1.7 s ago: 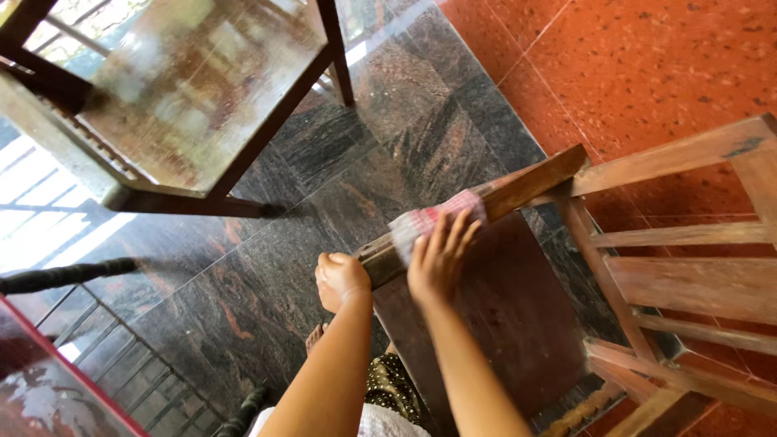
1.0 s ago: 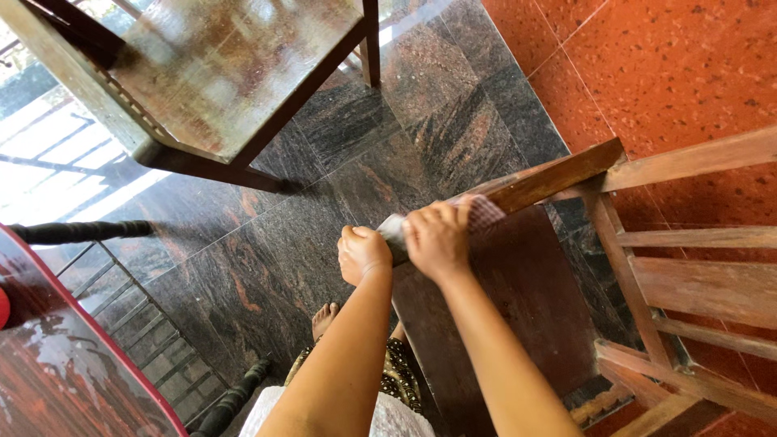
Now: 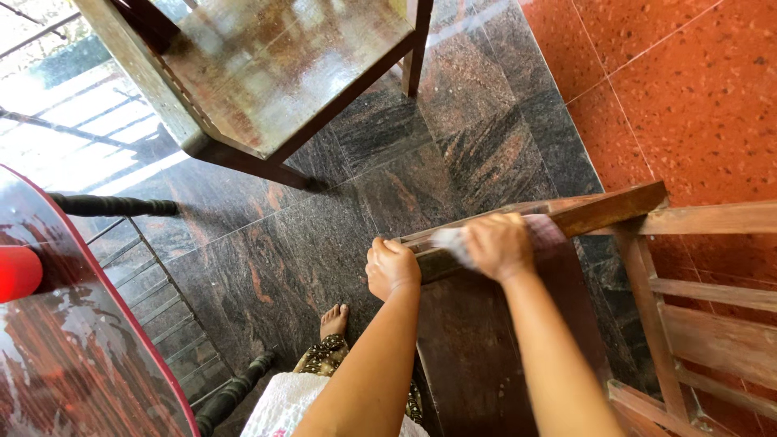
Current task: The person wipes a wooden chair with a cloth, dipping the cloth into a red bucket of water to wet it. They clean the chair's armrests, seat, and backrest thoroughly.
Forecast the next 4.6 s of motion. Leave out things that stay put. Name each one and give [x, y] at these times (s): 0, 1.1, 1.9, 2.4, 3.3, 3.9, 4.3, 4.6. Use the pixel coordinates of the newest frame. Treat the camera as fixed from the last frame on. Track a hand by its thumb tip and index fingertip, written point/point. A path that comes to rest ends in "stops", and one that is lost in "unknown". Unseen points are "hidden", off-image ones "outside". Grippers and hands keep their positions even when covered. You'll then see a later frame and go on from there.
red and white checked cloth: [498, 238] [420, 260] [415, 267] [462, 240] [471, 240] [452, 250] [484, 247] [460, 257]
left hand: [387, 241]/[382, 239] [323, 270]/[336, 269] [351, 263]/[349, 271] [364, 226]/[360, 243] stops
right hand: [462, 227]/[465, 233] [380, 266]/[391, 258] [395, 266]/[408, 248] [429, 242]/[466, 221] [451, 246]/[495, 227] [428, 272]/[449, 238] [461, 239]/[476, 234] [405, 246]/[419, 256]

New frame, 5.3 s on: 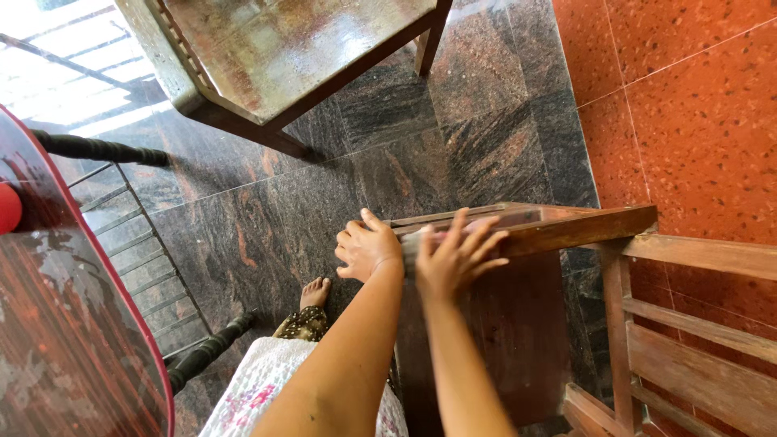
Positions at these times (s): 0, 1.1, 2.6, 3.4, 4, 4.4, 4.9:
red and white checked cloth: [454, 239] [471, 243] [580, 213] [562, 215] [580, 208] [467, 239] [477, 241]
right hand: [433, 227]/[462, 209] [457, 224]/[466, 234] [534, 199]/[572, 201] [547, 204]/[601, 211] [558, 197]/[601, 187] [451, 238]/[484, 217] [445, 246]/[458, 228]

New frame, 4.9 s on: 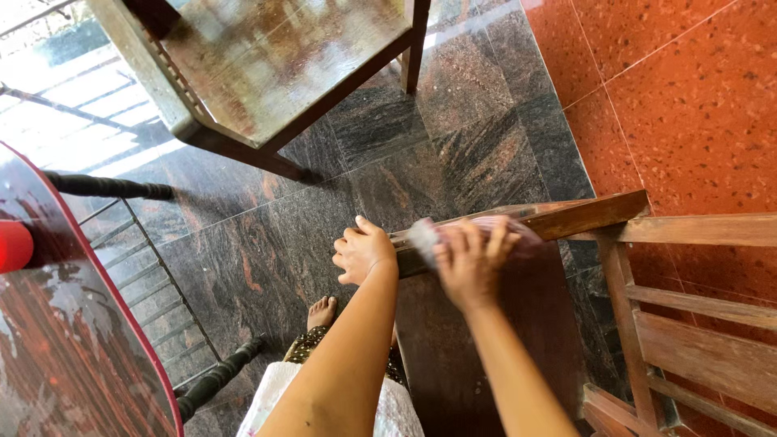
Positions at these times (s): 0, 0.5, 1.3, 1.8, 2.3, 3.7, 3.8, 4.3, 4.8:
red and white checked cloth: [471, 238] [479, 242] [430, 245] [498, 270] [477, 328] [481, 317] [502, 306] [451, 328] [449, 346]
left hand: [359, 218]/[353, 232] [355, 211]/[359, 226] [324, 245]/[330, 246] [410, 289]/[403, 258] [473, 318]/[482, 313] [460, 266]/[487, 230] [454, 267]/[483, 229] [457, 267]/[473, 213] [459, 280]/[455, 243]
right hand: [439, 244]/[452, 227] [439, 257]/[456, 228] [405, 240]/[414, 235] [535, 295]/[535, 269] [520, 343]/[522, 330] [459, 313]/[492, 303] [473, 295]/[507, 292] [431, 331]/[454, 320] [402, 348]/[441, 326]

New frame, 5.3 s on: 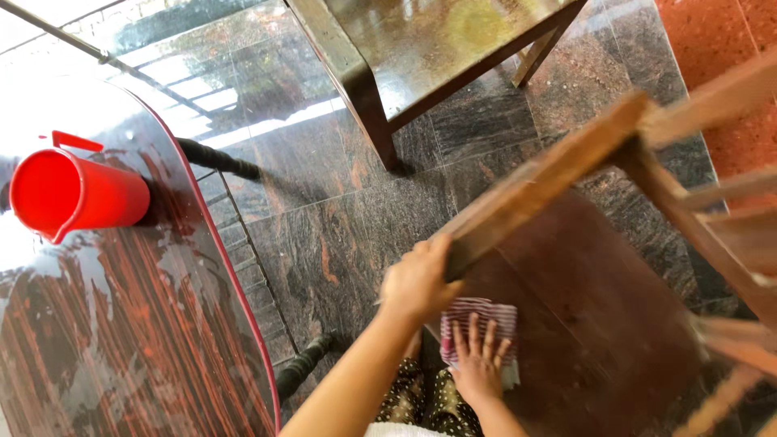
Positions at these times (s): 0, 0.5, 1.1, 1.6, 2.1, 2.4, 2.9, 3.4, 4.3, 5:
red and white checked cloth: [480, 335] [451, 316] [423, 312] [483, 237] [464, 212] [425, 234] [462, 190] [444, 329] [431, 325] [415, 300]
wooden armchair with reddish-brown seat: [571, 322] [521, 288] [514, 283] stops
left hand: [459, 287]/[443, 245] [392, 297]/[384, 237] [416, 252]/[435, 210] [419, 259]/[437, 210] [417, 260]/[436, 207] [416, 252]/[436, 205] [417, 261]/[439, 208] [411, 269]/[411, 227] [394, 302]/[355, 247] [391, 299]/[355, 249]
right hand: [453, 369]/[457, 322] [431, 355]/[440, 309] [396, 338]/[388, 312] [451, 243]/[466, 218] [434, 231]/[434, 209] [402, 250]/[407, 226] [428, 223]/[437, 198] [425, 351]/[430, 337] [414, 355]/[409, 328] [383, 340]/[385, 299]

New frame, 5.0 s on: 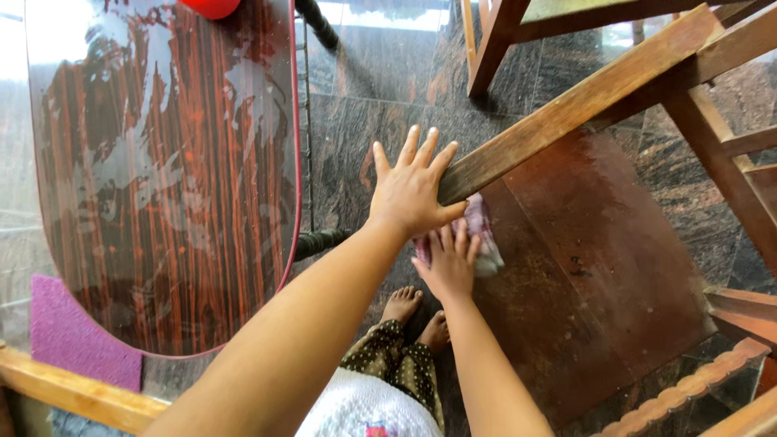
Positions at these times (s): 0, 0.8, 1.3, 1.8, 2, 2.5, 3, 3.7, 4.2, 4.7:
red and white checked cloth: [461, 239] [483, 221] [459, 264] [513, 338] [533, 354] [485, 249] [555, 345] [635, 346] [555, 209] [630, 279]
left hand: [462, 212]/[450, 143] [472, 209]/[463, 144] [469, 210]/[463, 144] [462, 210]/[482, 162] [459, 206]/[484, 168] [463, 208]/[488, 171] [466, 211]/[490, 170] [510, 289]/[477, 213] stops
right hand: [412, 261]/[431, 225] [419, 227]/[428, 196] [416, 282]/[429, 247] [475, 330]/[506, 312] [499, 323]/[537, 326] [460, 254]/[474, 241] [524, 311]/[568, 321] [618, 315]/[649, 335] [535, 219]/[558, 203] [607, 254]/[638, 268]

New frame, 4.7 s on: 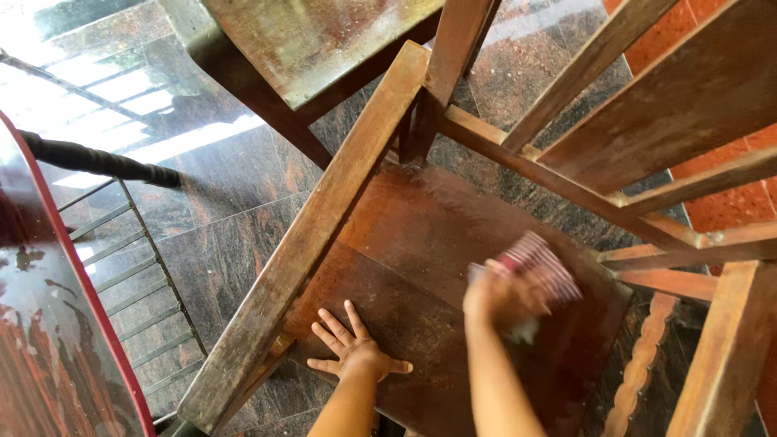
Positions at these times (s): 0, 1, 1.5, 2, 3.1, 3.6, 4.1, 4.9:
red and white checked cloth: [528, 279] [472, 210] [536, 231] [431, 215] [574, 310] [524, 395] [574, 321] [539, 398]
left hand: [412, 370]/[342, 303] [414, 364]/[344, 299] [416, 360]/[344, 301] [417, 359]/[342, 298] [407, 354]/[333, 293] stops
right hand: [493, 265]/[531, 263] [443, 217]/[476, 192] [508, 224]/[537, 203] [411, 219]/[435, 194] [545, 293]/[577, 291] [501, 374]/[542, 376] [553, 304]/[593, 305] [517, 383]/[556, 382]

